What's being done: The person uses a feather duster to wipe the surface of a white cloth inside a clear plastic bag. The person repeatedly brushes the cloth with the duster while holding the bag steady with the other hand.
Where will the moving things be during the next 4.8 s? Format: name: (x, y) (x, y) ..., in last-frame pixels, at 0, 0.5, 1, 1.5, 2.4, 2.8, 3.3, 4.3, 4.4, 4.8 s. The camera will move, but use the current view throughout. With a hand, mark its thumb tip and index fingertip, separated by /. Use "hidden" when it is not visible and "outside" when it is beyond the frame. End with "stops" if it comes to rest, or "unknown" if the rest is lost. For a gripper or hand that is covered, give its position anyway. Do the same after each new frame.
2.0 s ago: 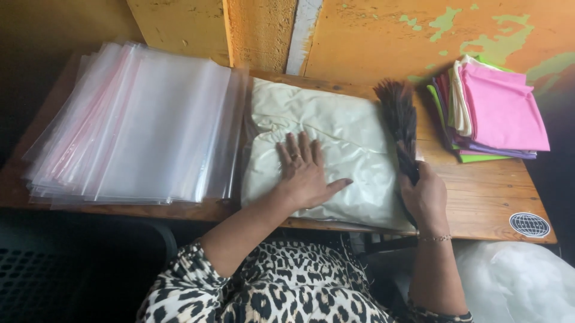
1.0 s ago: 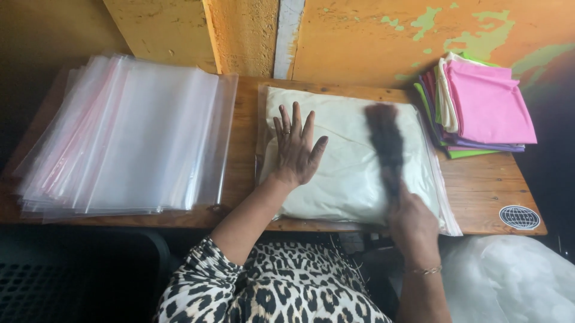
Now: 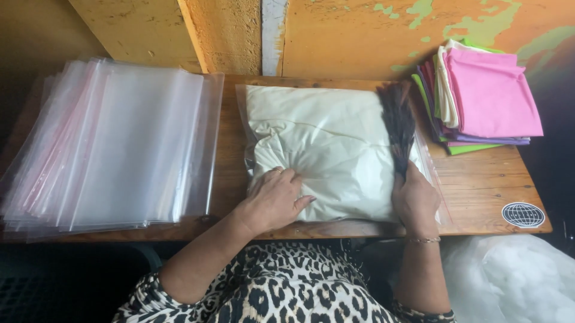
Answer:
dark feather duster: (401, 151) (397, 149) (392, 140) (386, 141) (386, 142) (325, 146) (311, 148) (381, 131) (384, 133) (377, 134)
white cloth in clear zip bag: (334, 153) (332, 150) (333, 143) (323, 145) (307, 154) (319, 149) (316, 149) (311, 149) (311, 150) (302, 157)
left hand: (314, 202)/(298, 186) (287, 175)/(271, 161) (312, 210)/(302, 178) (302, 164)/(296, 135) (305, 169)/(289, 157) (302, 133)/(289, 110) (312, 128)/(285, 90) (323, 134)/(301, 107) (322, 140)/(301, 111) (315, 155)/(291, 97)
right hand: (400, 177)/(406, 164) (392, 174)/(402, 167) (389, 171)/(397, 160) (386, 170)/(394, 159) (386, 167)/(395, 152) (346, 194)/(346, 154) (328, 180)/(325, 155) (381, 145)/(385, 148) (386, 150)/(389, 153) (385, 161)/(386, 143)

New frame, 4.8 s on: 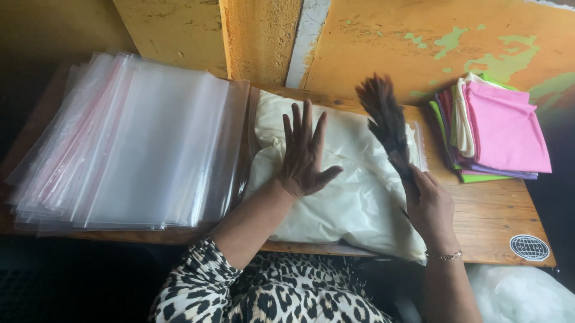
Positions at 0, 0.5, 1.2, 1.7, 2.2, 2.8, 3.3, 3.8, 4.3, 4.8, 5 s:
dark feather duster: (399, 154) (345, 160) (332, 167) (446, 165) (417, 170) (373, 164) (347, 174) (347, 174) (355, 166) (330, 166) (391, 154)
left hand: (345, 171)/(326, 112) (358, 187)/(347, 124) (355, 177)/(342, 121) (354, 168)/(337, 131) (350, 166)/(333, 134) (349, 169)/(331, 135) (335, 177)/(313, 157) (336, 174)/(312, 156) (331, 146)/(323, 126) (329, 146)/(303, 110) (328, 144)/(308, 112)
right hand: (405, 182)/(408, 164) (357, 167)/(358, 163) (337, 170)/(342, 172) (453, 181)/(454, 189) (425, 197)/(424, 193) (382, 197)/(382, 176) (433, 141)/(433, 141) (416, 119)/(415, 120) (365, 179)/(366, 152) (343, 192)/(339, 165) (397, 171)/(394, 155)

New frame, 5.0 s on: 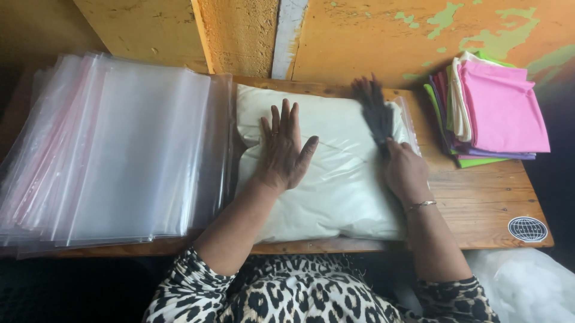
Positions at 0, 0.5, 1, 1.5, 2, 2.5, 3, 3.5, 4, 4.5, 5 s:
dark feather duster: (384, 142) (306, 160) (397, 154) (391, 158) (399, 154) (327, 171) (417, 170) (383, 162) (318, 175) (389, 156) (338, 174)
white cloth in clear zip bag: (323, 164) (331, 167) (324, 166) (330, 170) (329, 165) (337, 168) (324, 170) (333, 170) (334, 166) (330, 170) (336, 168)
left hand: (317, 139)/(294, 106) (305, 143)/(278, 98) (316, 144)/(293, 103) (318, 141)/(302, 110) (325, 171)/(315, 141) (327, 185)/(316, 158) (329, 185)/(319, 152) (328, 184)/(319, 151) (322, 183)/(315, 165) (329, 183)/(319, 152) (328, 184)/(314, 166)
right hand: (390, 159)/(387, 142) (311, 190)/(307, 163) (394, 163)/(398, 157) (392, 173)/(393, 163) (400, 170)/(401, 165) (342, 189)/(338, 173) (413, 180)/(417, 167) (383, 178)/(383, 166) (330, 183)/(325, 166) (390, 162)/(392, 152) (350, 190)/(346, 164)

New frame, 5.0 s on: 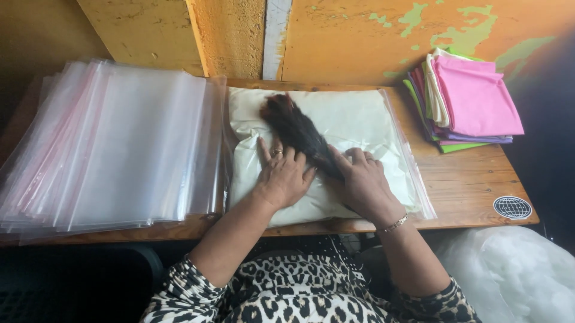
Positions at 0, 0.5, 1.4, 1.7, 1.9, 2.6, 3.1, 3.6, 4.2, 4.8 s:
dark feather duster: (325, 160) (352, 146) (329, 166) (404, 147) (333, 171) (374, 141) (374, 141) (364, 144) (394, 141) (373, 154)
left hand: (316, 168)/(303, 155) (315, 159)/(301, 141) (309, 158)/(275, 116) (315, 160)/(282, 118) (313, 159)/(278, 118) (310, 155)/(306, 156) (310, 156)/(306, 158) (306, 159)/(293, 124) (309, 159)/(291, 123) (305, 158)/(283, 119)
right hand: (338, 175)/(332, 151) (319, 175)/(339, 136) (340, 178)/(328, 155) (407, 156)/(402, 149) (347, 178)/(339, 168) (318, 181)/(303, 163) (342, 166)/(320, 148) (368, 153)/(364, 138) (397, 141)/(391, 131) (378, 157)/(371, 147)

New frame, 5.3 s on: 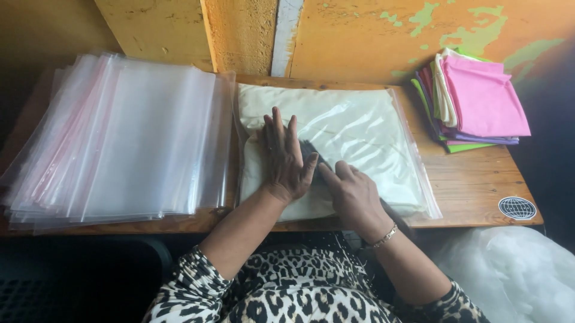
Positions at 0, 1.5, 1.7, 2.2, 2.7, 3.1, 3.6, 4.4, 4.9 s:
dark feather duster: (328, 169) (356, 136) (403, 135) (337, 172) (382, 146) (392, 136) (356, 138) (414, 155) (438, 155)
white cloth in clear zip bag: (331, 153) (330, 151) (324, 152) (332, 152) (335, 155) (331, 176) (326, 168) (334, 176) (324, 181)
left hand: (317, 155)/(295, 115) (320, 156)/(304, 125) (326, 154)/(306, 127) (320, 153)/(295, 119) (342, 175)/(312, 138) (338, 190)/(316, 147) (357, 205)/(327, 163) (376, 208)/(337, 158) (282, 166)/(297, 163)
right hand: (338, 183)/(326, 164) (352, 140)/(352, 136) (406, 137)/(402, 134) (348, 188)/(343, 168) (385, 154)/(381, 139) (392, 137)/(385, 130) (365, 144)/(356, 134) (420, 160)/(420, 155) (441, 158)/(439, 152)

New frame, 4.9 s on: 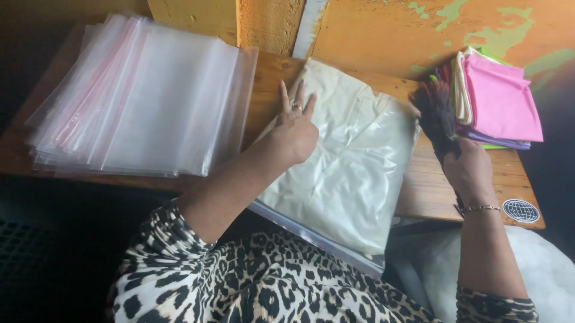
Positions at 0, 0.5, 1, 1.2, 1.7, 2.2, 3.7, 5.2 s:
dark feather duster: (447, 151) (374, 130) (364, 139) (366, 137) (323, 146) (409, 121) (311, 142) (397, 151)
white cloth in clear zip bag: (334, 161) (325, 156) (319, 156) (322, 151) (337, 153) (329, 149) (339, 143) (325, 149)
left hand: (295, 142)/(310, 143) (355, 187)/(338, 140) (345, 174)/(338, 142) (356, 170)/(337, 136) (362, 181)/(351, 141) (355, 179)/(348, 141) (351, 188)/(350, 116) (327, 120)/(308, 75)
right hand: (450, 154)/(449, 149) (378, 135)/(371, 129) (372, 148)/(370, 137) (366, 143)/(367, 136) (343, 134)/(337, 132) (414, 124)/(409, 118) (332, 134)/(337, 132) (392, 179)/(423, 144)

